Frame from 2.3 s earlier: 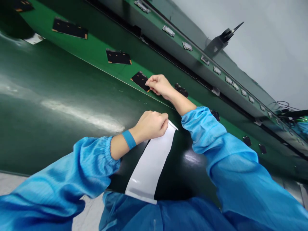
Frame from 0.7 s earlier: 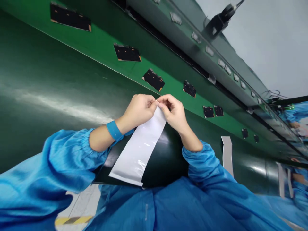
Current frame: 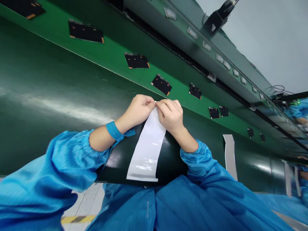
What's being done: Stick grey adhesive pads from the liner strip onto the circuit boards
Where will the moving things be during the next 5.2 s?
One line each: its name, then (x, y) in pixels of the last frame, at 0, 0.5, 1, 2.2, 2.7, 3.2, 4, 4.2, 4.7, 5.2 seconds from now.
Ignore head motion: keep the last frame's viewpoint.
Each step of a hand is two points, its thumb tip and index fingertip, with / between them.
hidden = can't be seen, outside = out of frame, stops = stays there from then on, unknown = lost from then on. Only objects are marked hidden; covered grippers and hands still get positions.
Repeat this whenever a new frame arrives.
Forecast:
white glossy liner strip: (148, 144) (127, 137) (112, 118) (89, 122) (118, 123) (160, 125) (42, 119) (80, 107) stops
strip of grey adhesive pads: (231, 157) (231, 157) (231, 157) (231, 157) (231, 157) (247, 164) (257, 197) (246, 189) (207, 161) (193, 158)
left hand: (156, 104)/(153, 112) (135, 97)/(135, 104) (118, 130)/(124, 124) (96, 129)/(94, 121) unknown
right hand: (159, 104)/(154, 107) (169, 99)/(170, 102) (151, 75)/(155, 78) (160, 83)/(160, 86) (196, 106)/(197, 104) (223, 142)/(227, 143) (205, 137)/(204, 134) (201, 134)/(200, 134) (200, 129)/(193, 128) (193, 130)/(186, 133)

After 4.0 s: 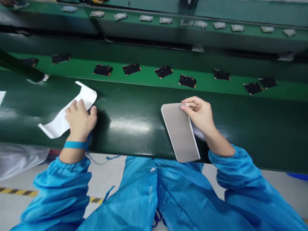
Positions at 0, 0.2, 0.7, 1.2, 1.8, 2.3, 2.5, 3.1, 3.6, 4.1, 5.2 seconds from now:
white glossy liner strip: (66, 116) (82, 106) stops
strip of grey adhesive pads: (180, 132) (173, 128) (160, 120) (155, 123) (157, 124) (156, 125) (156, 125) (157, 125) (156, 124) (155, 125) (157, 127)
left hand: (99, 104)/(87, 100) (148, 110)/(140, 94) (167, 104)/(164, 104) (166, 106)/(165, 107) (167, 106)/(163, 108) (166, 109)/(163, 111) stops
right hand: (180, 107)/(182, 105) (172, 104)/(174, 106) (171, 101)/(170, 103) (173, 106)/(170, 110) (172, 106)/(170, 107) (172, 105)/(171, 107) (171, 108)/(167, 106) (171, 107)/(167, 109) (172, 108)/(169, 101) (175, 90)/(175, 82) (187, 81)/(183, 76)

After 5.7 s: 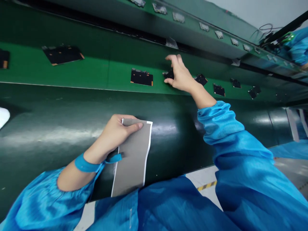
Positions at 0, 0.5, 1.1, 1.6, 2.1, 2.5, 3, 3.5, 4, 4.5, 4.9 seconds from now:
left hand: (146, 125)/(139, 128) (146, 124)/(141, 126) (146, 124)/(141, 127) (146, 125)/(142, 126) (146, 125)/(141, 125) (144, 121)/(140, 119) (141, 121)/(136, 122) (141, 120)/(136, 123) (142, 121)/(138, 123) (141, 121)/(137, 123) (142, 125)/(146, 111)
right hand: (160, 81)/(163, 65) (142, 83)/(142, 83) (150, 84)/(149, 85) (155, 84)/(157, 84) unknown

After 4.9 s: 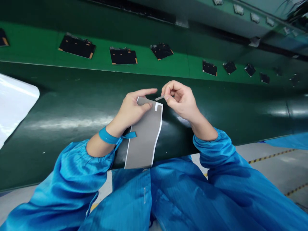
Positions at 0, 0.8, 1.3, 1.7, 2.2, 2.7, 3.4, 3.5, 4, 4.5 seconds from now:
strip of grey adhesive pads: (143, 133) (144, 134) (146, 134) (147, 133) (150, 128) (152, 126) (150, 128) (150, 127) (150, 129) (148, 134)
small grey adhesive pad: (161, 98) (165, 89) (162, 97) (160, 97) hidden hidden hidden hidden hidden hidden
small grey adhesive pad: (157, 99) (155, 97) (159, 102) (157, 99) (154, 99) (152, 99) (149, 101) (149, 101) (154, 100) (155, 99)
left hand: (153, 105)/(156, 92) (155, 100)/(156, 100) (160, 105)/(160, 105) (158, 102)/(158, 103) (154, 102)/(156, 103) (153, 103)/(154, 103) (150, 104)/(150, 105) (150, 104)/(150, 105) (153, 101)/(154, 103) (155, 102)/(156, 103)
right hand: (159, 97)/(167, 98) (162, 88)/(170, 91) (159, 97)/(166, 97) (157, 98)/(163, 98) (191, 65)/(192, 62) (192, 68)/(193, 66) (201, 67)/(200, 67) (201, 68)/(200, 67) (193, 65)/(197, 60) (159, 98)/(159, 100)

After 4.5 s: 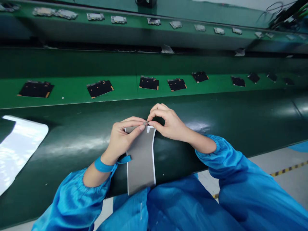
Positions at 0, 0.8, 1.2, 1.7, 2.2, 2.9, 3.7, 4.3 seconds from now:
strip of grey adhesive pads: (141, 158) (147, 153) (148, 152) (146, 153) (142, 156) (142, 156) (142, 155) (138, 155)
right hand: (151, 121)/(151, 123) (180, 90)/(178, 91) (184, 90)/(181, 91) (186, 90)/(186, 89) (149, 122)/(150, 124) (174, 85)/(173, 86) (183, 85)/(179, 86) (144, 122)/(145, 125)

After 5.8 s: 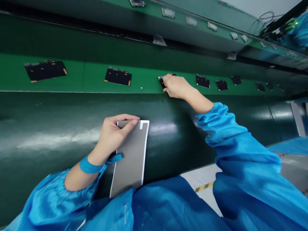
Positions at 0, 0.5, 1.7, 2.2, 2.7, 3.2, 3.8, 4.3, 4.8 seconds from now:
strip of grey adhesive pads: (130, 157) (133, 151) (130, 153) (131, 154) (129, 157) (130, 157) (129, 155) (131, 154) (135, 152)
small grey adhesive pad: hidden hidden (141, 120) (149, 111) hidden hidden hidden hidden hidden
left hand: (138, 120)/(139, 120) (138, 120)/(135, 120) (137, 120)/(138, 123) (139, 122)/(138, 126) (141, 123)/(140, 127) (141, 123)/(140, 128) (138, 120)/(138, 125) (140, 120)/(138, 124) (139, 119)/(137, 128)
right hand: (165, 90)/(164, 86) (142, 118)/(142, 118) (143, 120)/(143, 124) (146, 107)/(152, 110) (152, 84)/(152, 85) (158, 85)/(158, 85) (156, 93)/(159, 90) (142, 119)/(142, 120) (142, 115)/(146, 119)

